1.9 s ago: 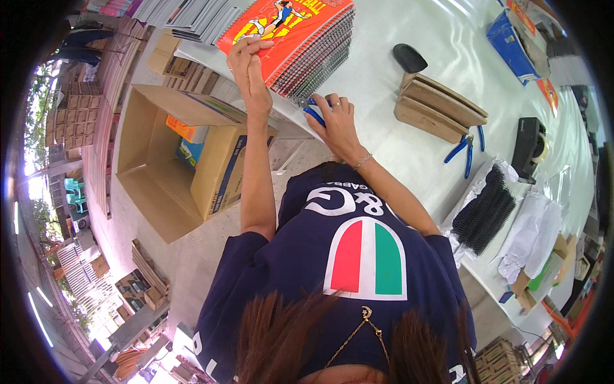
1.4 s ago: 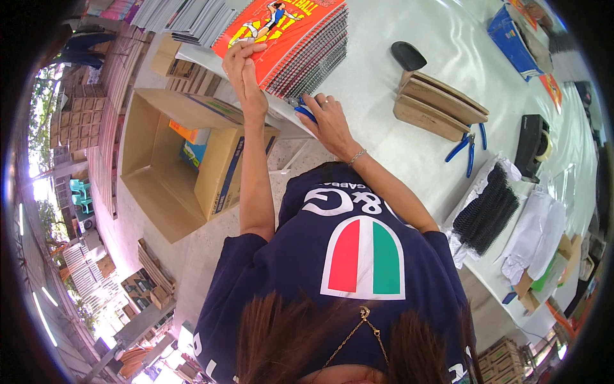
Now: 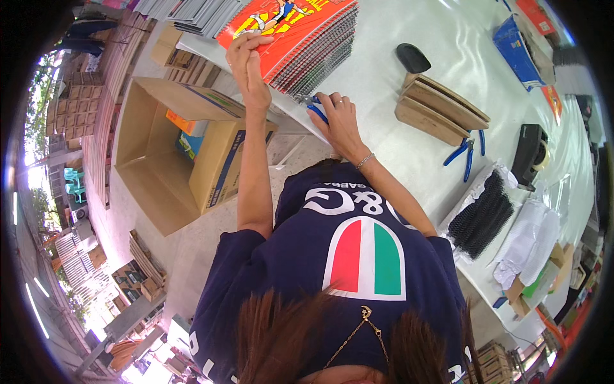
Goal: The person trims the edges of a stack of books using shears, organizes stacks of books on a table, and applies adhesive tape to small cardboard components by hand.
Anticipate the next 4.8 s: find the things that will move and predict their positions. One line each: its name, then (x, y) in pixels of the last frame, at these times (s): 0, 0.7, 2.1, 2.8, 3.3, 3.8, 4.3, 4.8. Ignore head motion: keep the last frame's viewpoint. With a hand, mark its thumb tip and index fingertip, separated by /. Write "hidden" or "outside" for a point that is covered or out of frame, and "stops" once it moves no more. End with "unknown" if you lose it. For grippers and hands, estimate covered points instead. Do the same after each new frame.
right hand: (310, 113)/(317, 96) (307, 115)/(311, 102) (309, 113)/(315, 97) (313, 117)/(320, 102) (309, 114)/(316, 97) (309, 115)/(315, 99) (305, 113)/(312, 105) (311, 112)/(316, 111)

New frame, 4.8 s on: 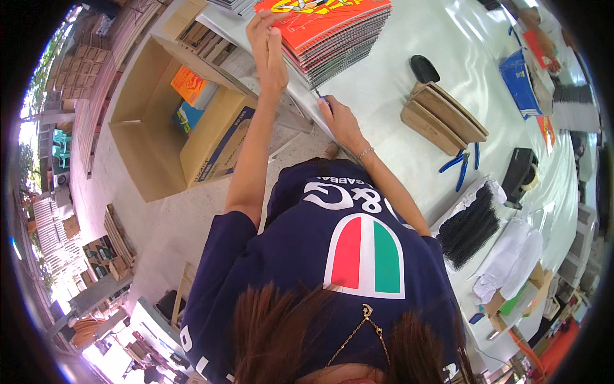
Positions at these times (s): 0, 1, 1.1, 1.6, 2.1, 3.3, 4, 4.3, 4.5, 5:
left hand: (281, 32)/(293, 20) (312, 82)/(299, 71) (311, 81)/(299, 71) (312, 83)/(299, 69) (314, 83)/(298, 68) (315, 85)/(297, 70) (312, 85)/(297, 70) (307, 84)/(297, 70) stops
right hand: (321, 101)/(324, 102) (321, 114)/(332, 94) (322, 115)/(332, 95) (322, 115)/(332, 93) (326, 112)/(335, 90) (326, 108)/(334, 87) (326, 109)/(333, 87) (324, 109)/(330, 87) stops

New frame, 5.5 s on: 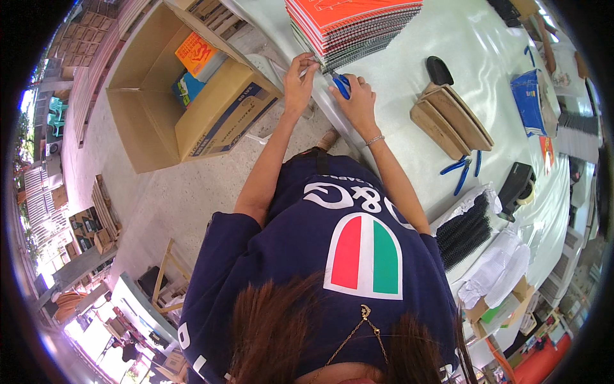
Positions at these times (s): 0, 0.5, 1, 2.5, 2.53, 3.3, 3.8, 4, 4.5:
right hand: (330, 88)/(343, 81) (325, 89)/(340, 76) (323, 87)/(339, 74) (323, 87)/(339, 76) (323, 87)/(339, 76) (320, 85)/(333, 87) (319, 79)/(323, 94) (318, 85)/(336, 82) (319, 88)/(337, 81)

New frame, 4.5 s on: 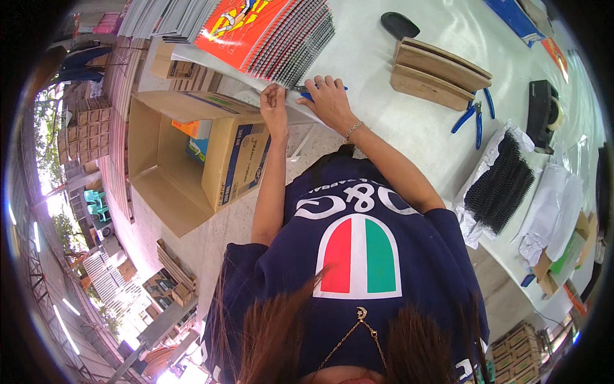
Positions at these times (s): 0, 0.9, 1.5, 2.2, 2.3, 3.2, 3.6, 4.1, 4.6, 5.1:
right hand: (298, 102)/(310, 87) (297, 101)/(313, 90) (295, 101)/(309, 89) (296, 101)/(311, 92) (296, 101)/(311, 91) (289, 98)/(308, 101) (295, 101)/(310, 92) (297, 101)/(311, 92) (296, 101)/(309, 92) (293, 98)/(313, 87)

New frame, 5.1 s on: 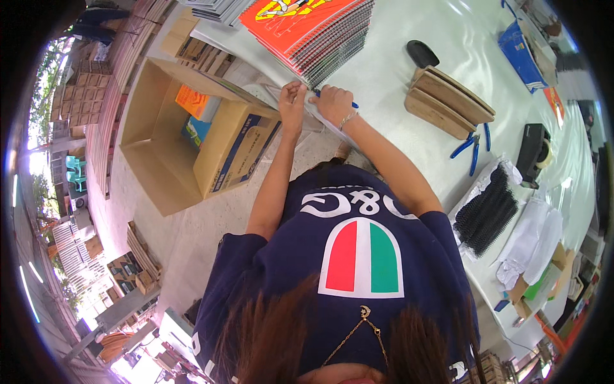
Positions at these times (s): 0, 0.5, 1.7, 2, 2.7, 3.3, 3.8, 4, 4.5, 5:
stack of orange spiral-bound volleyball notebooks: (310, 31) (310, 31) (310, 31) (310, 31) (311, 22) (324, 5) outside outside outside outside
blue-handled cutting pliers: (318, 93) (319, 98) (324, 94) (382, 118) (394, 139) stops
brown slotted wooden holder: (448, 103) (448, 103) (448, 103) (448, 103) (448, 103) (448, 103) (448, 103) (448, 103) (442, 100) (427, 120)
small black rounded plastic piece: (422, 54) (422, 54) (422, 54) (422, 54) (422, 54) (422, 54) (422, 54) (422, 54) (422, 54) (406, 60)
left hand: (303, 86)/(298, 82) (303, 88)/(299, 84) (297, 82)/(297, 80) (277, 72)/(291, 74) (279, 68)/(294, 70) (297, 56)/(311, 62) outside/(353, 13) outside (385, 2)/(380, 6) (403, 79)/(401, 71)
right hand: (307, 100)/(327, 95) (312, 105)/(329, 100) (312, 102)/(334, 103) (367, 122)/(385, 121) (333, 81)/(343, 75) (343, 64)/(357, 64) (367, 78)/(364, 73) (362, 85)/(359, 80) (465, 110)/(477, 91) (447, 135)/(456, 124)

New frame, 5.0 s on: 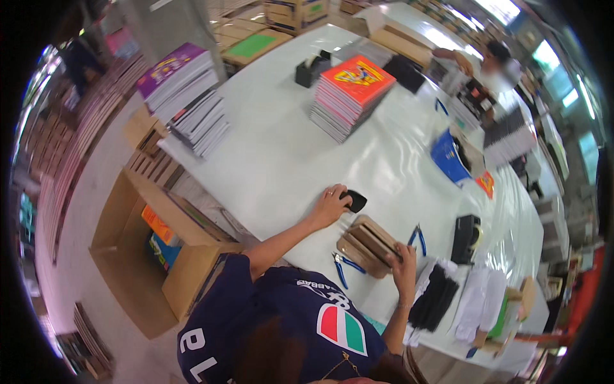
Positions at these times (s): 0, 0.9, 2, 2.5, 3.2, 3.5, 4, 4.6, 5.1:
blue-handled cutting pliers: (342, 265) (342, 265) (338, 273) (359, 279) (388, 289) (392, 291) (408, 279) stops
brown slotted wooden holder: (370, 246) (367, 249) (370, 259) stops
small black rounded plastic piece: (353, 201) (325, 203) (320, 222) (322, 224) (319, 220) (320, 229) (325, 238) stops
left hand: (348, 212)/(347, 205) (316, 221)/(316, 205) (322, 234)/(313, 224) (329, 233)/(319, 229) (307, 224)/(310, 219) (305, 228)/(312, 226) (297, 216)/(301, 212) (155, 240)/(163, 239) (161, 220)/(169, 219)
right hand: (389, 256)/(396, 245) (383, 261)/(387, 243) (357, 279)/(357, 272) (375, 283)/(378, 278) (405, 288)/(404, 282) (411, 291)/(409, 284) (423, 289)/(426, 281) (402, 235)/(401, 231) (332, 234)/(330, 232)

